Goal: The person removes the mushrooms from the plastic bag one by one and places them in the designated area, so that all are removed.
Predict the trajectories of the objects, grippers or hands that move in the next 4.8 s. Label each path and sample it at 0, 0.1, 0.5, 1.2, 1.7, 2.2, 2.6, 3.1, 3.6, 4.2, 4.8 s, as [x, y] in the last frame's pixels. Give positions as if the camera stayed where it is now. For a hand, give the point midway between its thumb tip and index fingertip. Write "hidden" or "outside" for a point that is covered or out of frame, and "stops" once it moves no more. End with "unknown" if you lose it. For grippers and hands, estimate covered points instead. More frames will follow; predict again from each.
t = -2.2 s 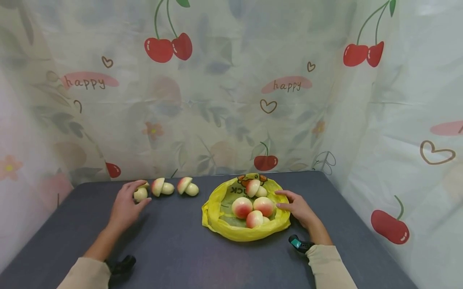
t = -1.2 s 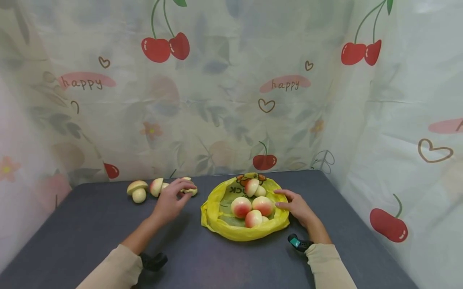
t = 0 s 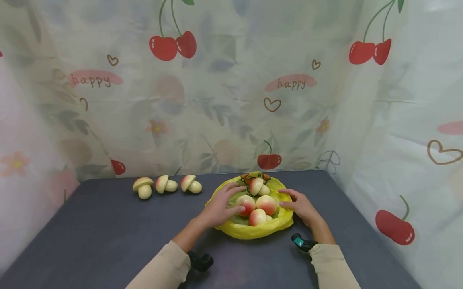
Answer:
cream toy mushroom with red-tipped cap: [246, 205] [246, 205] [246, 205] [246, 206] [239, 204] [237, 202] [229, 194] [210, 192] [196, 195] [175, 201] [147, 201]
left hand: [245, 196] [247, 198] [251, 205] [251, 210] [240, 209] [237, 205] [232, 193] [215, 190] [200, 192] [178, 194] [151, 192]

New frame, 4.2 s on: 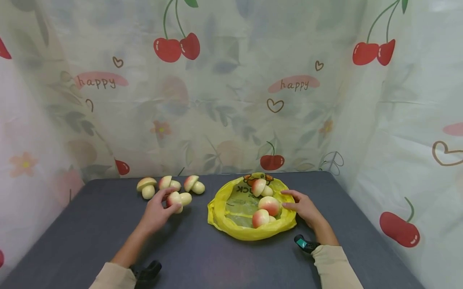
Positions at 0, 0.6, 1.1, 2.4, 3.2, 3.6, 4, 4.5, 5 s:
cream toy mushroom with red-tipped cap: [179, 201] [150, 201] [135, 204] [124, 196] stops
left hand: [181, 195] [154, 192] [139, 194] [122, 189] [122, 189] [122, 189] [129, 187] [143, 189] [166, 193]

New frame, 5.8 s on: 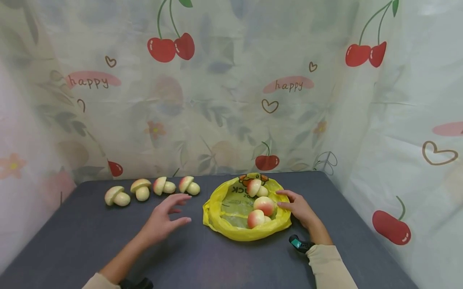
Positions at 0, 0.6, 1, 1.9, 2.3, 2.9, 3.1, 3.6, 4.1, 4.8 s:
cream toy mushroom with red-tipped cap: [258, 219] [258, 219] [258, 219] [258, 220] [260, 222] [260, 223] [260, 222] [248, 202] [226, 194] [204, 193]
left hand: [193, 206] [221, 219] [243, 216] [261, 217] [263, 221] [264, 221] [263, 220] [250, 196] [228, 188] [205, 185]

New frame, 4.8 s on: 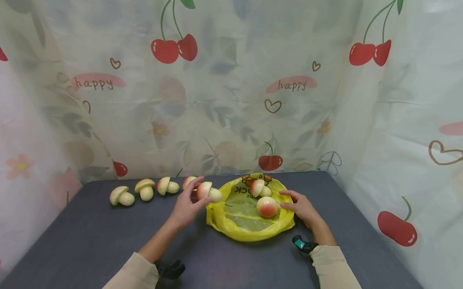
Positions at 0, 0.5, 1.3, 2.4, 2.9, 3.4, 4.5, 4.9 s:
cream toy mushroom with red-tipped cap: [208, 193] [191, 202] [155, 213] [126, 214] [119, 214] stops
left hand: [209, 186] [193, 195] [158, 205] [128, 207] [122, 207] stops

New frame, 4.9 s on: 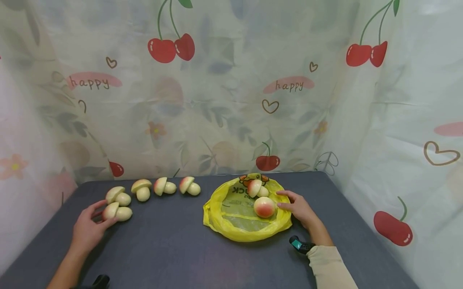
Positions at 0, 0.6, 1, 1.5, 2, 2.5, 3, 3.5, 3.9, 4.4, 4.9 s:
left hand: [116, 207] [116, 205] [118, 203] [118, 194] [146, 177] [179, 175] [204, 174] [234, 179] [257, 190] [270, 193] [269, 199]

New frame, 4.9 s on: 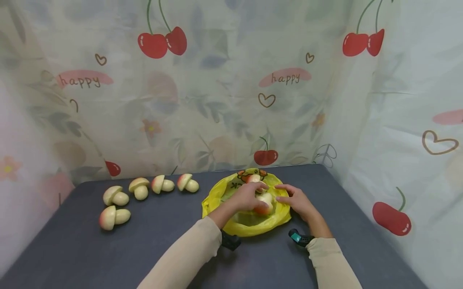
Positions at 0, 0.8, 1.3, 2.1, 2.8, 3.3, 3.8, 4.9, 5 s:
cream toy mushroom with red-tipped cap: [263, 203] [257, 206] [258, 209] [242, 198] [211, 203] [194, 202] [181, 206] [175, 210] [175, 210]
left hand: [268, 194] [261, 198] [259, 202] [242, 194] [211, 194] [197, 197] [184, 201] [181, 205] [180, 206]

